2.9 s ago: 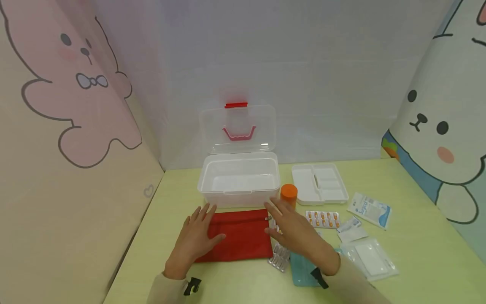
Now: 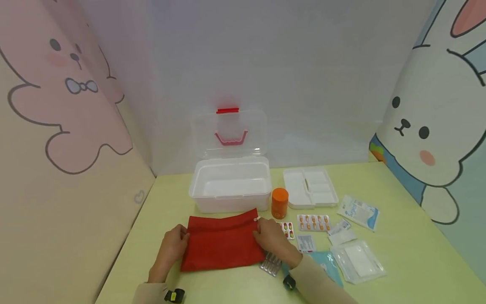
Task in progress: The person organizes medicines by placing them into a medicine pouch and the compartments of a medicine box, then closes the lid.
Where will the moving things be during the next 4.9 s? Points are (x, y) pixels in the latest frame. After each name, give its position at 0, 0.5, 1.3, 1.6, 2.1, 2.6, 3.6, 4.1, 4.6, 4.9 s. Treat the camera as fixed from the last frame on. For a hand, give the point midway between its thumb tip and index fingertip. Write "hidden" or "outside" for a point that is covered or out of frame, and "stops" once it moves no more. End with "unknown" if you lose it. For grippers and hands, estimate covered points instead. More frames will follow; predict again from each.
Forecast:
red zipper pouch: (223, 241) (222, 241) (231, 224) (236, 214) (244, 207) (251, 203) (269, 194) (287, 192) (289, 199) (289, 200)
left hand: (186, 235) (184, 234) (186, 222) (189, 215) (197, 208) (204, 204) (224, 206) (227, 206) (251, 206) (264, 199)
right hand: (256, 234) (257, 232) (269, 214) (276, 202) (287, 192) (295, 189) (305, 174) (301, 178) (296, 189) (295, 190)

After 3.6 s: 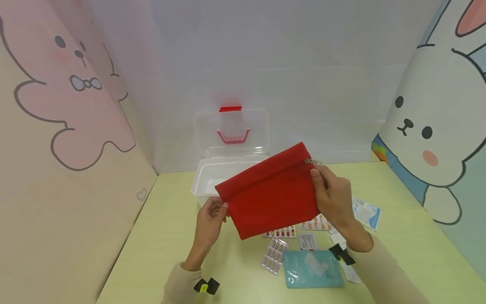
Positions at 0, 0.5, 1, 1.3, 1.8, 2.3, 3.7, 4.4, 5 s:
red zipper pouch: (272, 192) (291, 189) (292, 196) (292, 197) (292, 202) (287, 208) (289, 203) (292, 195) (294, 190)
left hand: (227, 204) (230, 204) (253, 204) (266, 197) (284, 188) (285, 188) (283, 192) (280, 191) (274, 190)
right hand: (308, 172) (304, 176) (299, 187) (297, 188) (296, 189) (292, 191) (295, 190) (303, 183) (309, 181)

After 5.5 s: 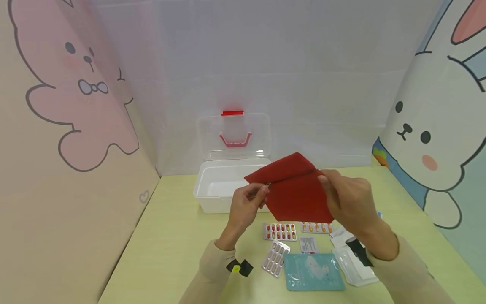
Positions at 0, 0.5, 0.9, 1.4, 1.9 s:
red zipper pouch: (293, 189) (297, 185) (300, 185) (303, 185) (305, 187)
left hand: (268, 191) (259, 192) (255, 191) (251, 193) (242, 190)
right hand: (314, 181) (327, 176) (335, 175) (341, 173) (342, 174)

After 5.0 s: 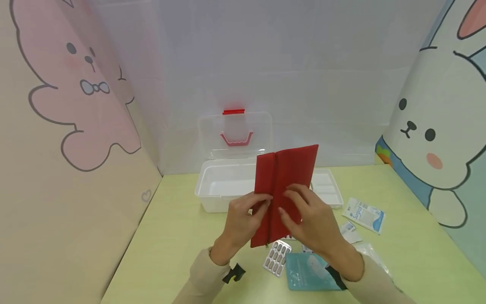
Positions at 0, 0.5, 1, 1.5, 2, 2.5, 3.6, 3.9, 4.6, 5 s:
red zipper pouch: (283, 190) (274, 190) (275, 194) (276, 201) (276, 200) (275, 197) (265, 216) (258, 217) (248, 225) (247, 228)
left hand: (271, 201) (276, 201) (279, 201) (268, 198) (258, 196) (247, 195) (248, 203) (246, 204) (235, 213) (234, 216)
right hand: (282, 203) (278, 201) (279, 195) (281, 201) (287, 196) (297, 194) (270, 211) (269, 205) (277, 238) (280, 251)

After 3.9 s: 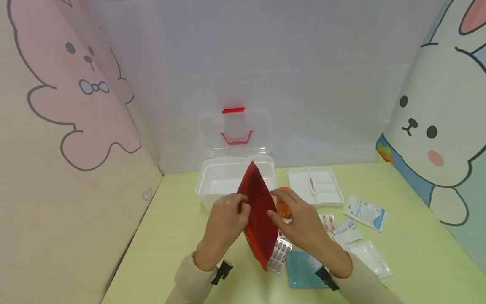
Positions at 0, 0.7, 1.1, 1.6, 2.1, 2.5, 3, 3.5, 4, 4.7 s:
red zipper pouch: (258, 215) (248, 223) (247, 226) (249, 229) (248, 229) (248, 225) (251, 221) (258, 219) (270, 225) (269, 217)
silver blister pack of pale capsules: (279, 256) (279, 256) (275, 255) (275, 254) (275, 251) (278, 232) (284, 205) (273, 203) (268, 211) hidden
left hand: (246, 202) (235, 212) (234, 215) (237, 217) (235, 217) (235, 215) (239, 211) (248, 206) (258, 206) (265, 211)
right hand: (269, 204) (278, 236) (280, 250) (281, 252) (278, 241) (279, 223) (290, 195) (275, 192) (264, 196) (267, 206)

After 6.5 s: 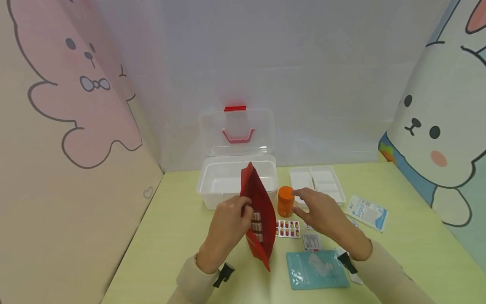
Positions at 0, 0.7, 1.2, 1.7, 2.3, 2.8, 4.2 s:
blister pack of red and yellow capsules: (286, 229) (283, 229) (282, 228) (281, 231) (283, 232) (286, 232) (287, 205)
right hand: (291, 203) (283, 228) (285, 233) (284, 234) (278, 229) (283, 225) (289, 198)

